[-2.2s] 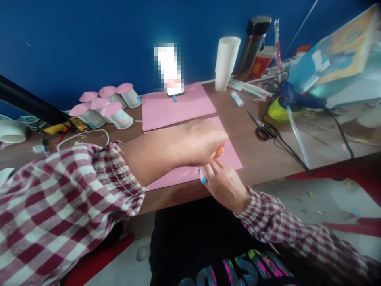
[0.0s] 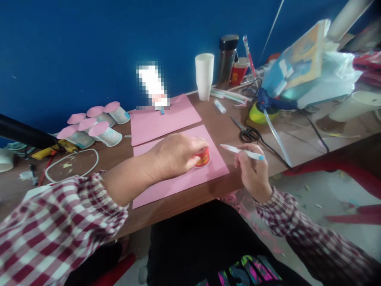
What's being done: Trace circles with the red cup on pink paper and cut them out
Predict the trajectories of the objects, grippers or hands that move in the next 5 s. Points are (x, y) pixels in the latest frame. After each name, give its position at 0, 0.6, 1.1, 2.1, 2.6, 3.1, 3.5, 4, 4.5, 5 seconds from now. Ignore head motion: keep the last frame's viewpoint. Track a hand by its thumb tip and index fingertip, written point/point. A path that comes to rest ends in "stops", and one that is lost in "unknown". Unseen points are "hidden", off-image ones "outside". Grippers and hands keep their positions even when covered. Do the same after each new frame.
red paper cup: (202, 156) (173, 137) (209, 120) (219, 110) stops
white marker pen: (242, 152) (235, 149) (244, 132) (217, 134) (183, 140) stops
small white glue stick: (220, 106) (220, 106) (220, 106) hidden hidden hidden (219, 69) (194, 111) (193, 115) (236, 76)
left hand: (199, 157)/(204, 155) (156, 134)/(159, 121) (206, 110)/(212, 104) (223, 136)/(228, 136) (186, 143)/(192, 152) (185, 147)/(191, 153) (185, 145)/(192, 150) (185, 146)/(191, 147) (183, 145)/(189, 147) (186, 144)/(191, 144)
right hand: (242, 152)/(239, 150) (232, 155)/(227, 146) (236, 146)/(240, 129) (221, 152)/(222, 130) (232, 97)/(230, 93) (218, 99)/(218, 96) (218, 78)/(215, 80) (197, 107)/(196, 99) (197, 110)/(195, 102) (233, 85)/(237, 77)

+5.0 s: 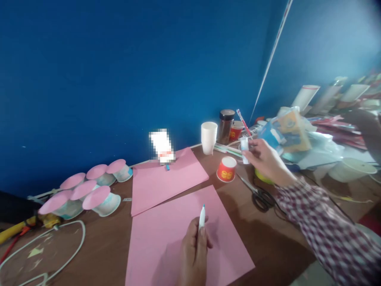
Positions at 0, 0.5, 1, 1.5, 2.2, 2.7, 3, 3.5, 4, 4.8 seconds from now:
red paper cup: (227, 169) (227, 169) (227, 169) (227, 169) (227, 169) (227, 169) (227, 169) (225, 181) (223, 195) (219, 177)
white marker pen: (202, 218) (205, 222) (225, 244) (230, 249) (194, 281) outside outside outside outside (240, 268)
small white glue stick: (245, 149) (240, 160) (236, 169) stops
pink paper sheet: (183, 237) (183, 237) (183, 237) (183, 237) (183, 237) (189, 250) (177, 258) (171, 260) stops
left hand: (204, 226)/(207, 219) (207, 229)/(209, 223) (224, 249)/(227, 254) (230, 256)/(230, 263) outside/(196, 284) outside outside outside unknown
right hand: (242, 155)/(243, 147) (230, 153)/(228, 153) (240, 157)/(236, 157) (249, 189)/(244, 184) (242, 212)/(235, 196) (240, 267)/(226, 232) (231, 270)/(214, 235) unknown

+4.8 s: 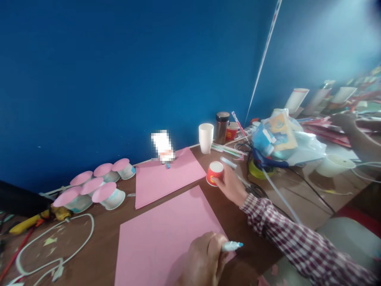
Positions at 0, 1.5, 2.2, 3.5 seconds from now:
red paper cup: (215, 173) (215, 161) stops
white marker pen: (230, 247) hidden (195, 208) (198, 212)
blue pen cap: (168, 166) (172, 173) (200, 189) (200, 201)
right hand: (216, 176)/(218, 161) (171, 175)/(172, 173) (201, 185)/(198, 187) (197, 202)/(197, 206)

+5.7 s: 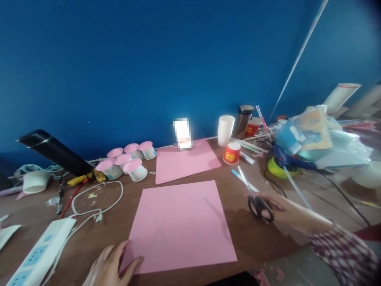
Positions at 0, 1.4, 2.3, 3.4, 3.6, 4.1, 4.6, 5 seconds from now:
pink paper sheet: (180, 223) (184, 225) (186, 224) (197, 206) (202, 205) (205, 202) stops
black-handled scissors: (256, 201) (212, 181) (211, 181) (218, 176) (220, 173) stops
white cup with pink paper top: (136, 170) (136, 170) (136, 170) (136, 170) (136, 170) (138, 165) (140, 161) (139, 161)
left hand: (137, 255)/(129, 243) (134, 256)/(128, 246) (139, 254)/(130, 239) (154, 186)/(156, 180) (162, 179)/(161, 170) unknown
right hand: (259, 211)/(245, 197) (215, 183)/(209, 176) (215, 183)/(210, 177) (212, 181)/(211, 174) (214, 177)/(213, 171) (214, 177)/(214, 171) stops

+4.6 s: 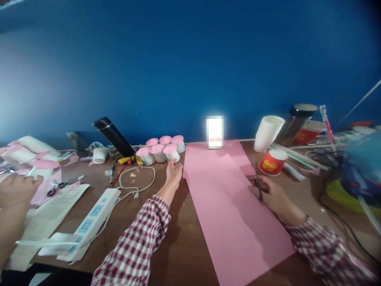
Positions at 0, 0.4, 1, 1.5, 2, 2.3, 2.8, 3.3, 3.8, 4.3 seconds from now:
pink paper sheet: (231, 210) (232, 209) (231, 201) (234, 191) (225, 189) (220, 191) (215, 188) (213, 182) (216, 186) (217, 187)
black-handled scissors: (258, 183) (259, 182) (269, 179) (275, 176) (266, 176) (265, 177) (263, 225) (265, 283) (257, 259) (257, 257)
left hand: (181, 163)/(177, 158) (190, 182)/(187, 176) (195, 198)/(192, 191) (206, 188)/(204, 198) (197, 184)/(191, 194) (194, 185)/(188, 195) (192, 184)/(190, 194) (190, 182)/(189, 191) (193, 184)/(191, 193) (193, 184)/(191, 194)
right hand: (249, 186)/(248, 179) (250, 185)/(251, 178) (255, 185)/(258, 176) (262, 177)/(265, 170) (254, 179)/(259, 173) (253, 180)/(258, 173) (260, 225)/(250, 218) outside (255, 263)/(245, 261) (254, 261)/(246, 260)

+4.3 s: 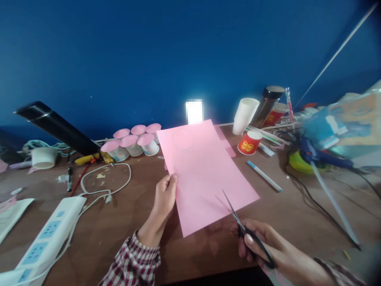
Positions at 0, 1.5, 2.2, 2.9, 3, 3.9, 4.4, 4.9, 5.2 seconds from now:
pink paper sheet: (202, 174) (206, 182) (206, 182) (208, 184) (208, 184) (203, 179) (201, 177) (205, 183) (208, 186)
black-handled scissors: (244, 231) (246, 233) (245, 230) (244, 227) (243, 227) (266, 240) (250, 225) (243, 216) (242, 213)
left hand: (177, 175)/(176, 186) (182, 179)/(184, 181) (181, 178)/(182, 185) (183, 179)/(185, 185) (183, 178)/(185, 185) (180, 177)/(181, 183) (179, 177)/(180, 186) (182, 179)/(184, 186) (184, 179)/(185, 187)
right hand: (243, 236)/(235, 236) (239, 241)/(240, 248) (241, 236)/(238, 244) (239, 232)/(242, 247) (239, 232)/(243, 247) (266, 248)/(256, 243) (252, 226)/(242, 232) (240, 218)/(238, 230) (236, 219)/(236, 228)

